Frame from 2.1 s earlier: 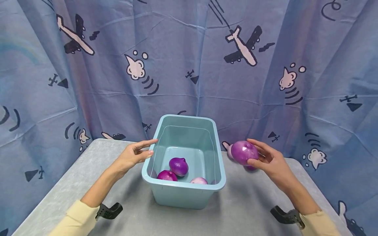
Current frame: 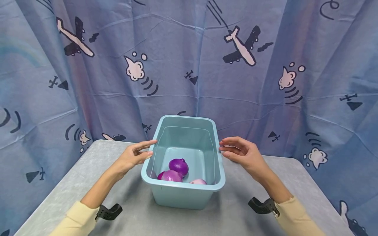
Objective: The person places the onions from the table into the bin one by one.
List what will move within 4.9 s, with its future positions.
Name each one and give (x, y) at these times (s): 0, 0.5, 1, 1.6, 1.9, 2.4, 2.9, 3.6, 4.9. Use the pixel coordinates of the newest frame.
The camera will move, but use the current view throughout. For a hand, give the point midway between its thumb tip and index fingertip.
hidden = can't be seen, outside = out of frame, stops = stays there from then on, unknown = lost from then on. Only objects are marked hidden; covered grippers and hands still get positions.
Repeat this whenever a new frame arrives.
dark purple onion: (250, 164) (250, 164) (250, 164) (250, 164) (250, 164) (250, 164) (250, 164) (252, 160) (262, 161)
right hand: (229, 149) (243, 155) (261, 158) (268, 159) (271, 160) (269, 157) (264, 157) (259, 157) (269, 158)

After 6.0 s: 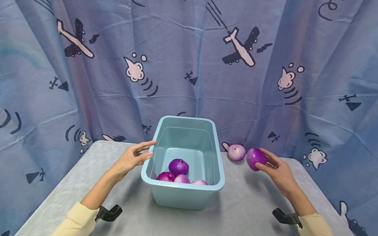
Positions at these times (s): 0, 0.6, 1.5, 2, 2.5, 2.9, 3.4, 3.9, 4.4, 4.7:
dark purple onion: (257, 159) (250, 154) (239, 146) (230, 142) (219, 142) (188, 154) stops
right hand: (265, 155) (257, 150) (246, 143) (238, 138) (226, 138) (224, 140) (232, 144) (244, 148) (250, 150) (255, 149)

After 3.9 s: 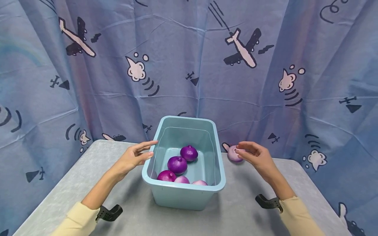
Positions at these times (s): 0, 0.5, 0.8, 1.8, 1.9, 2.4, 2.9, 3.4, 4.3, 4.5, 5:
pale pink-white onion: (236, 153) (236, 153) (236, 153) (238, 153) (237, 153) (237, 154) (238, 153) (240, 152) (237, 139) (234, 137) (219, 137)
right hand: (245, 148) (251, 150) (256, 150) (244, 150) (243, 151) (243, 151) (244, 150) (245, 150) (246, 136) (242, 134) (226, 134)

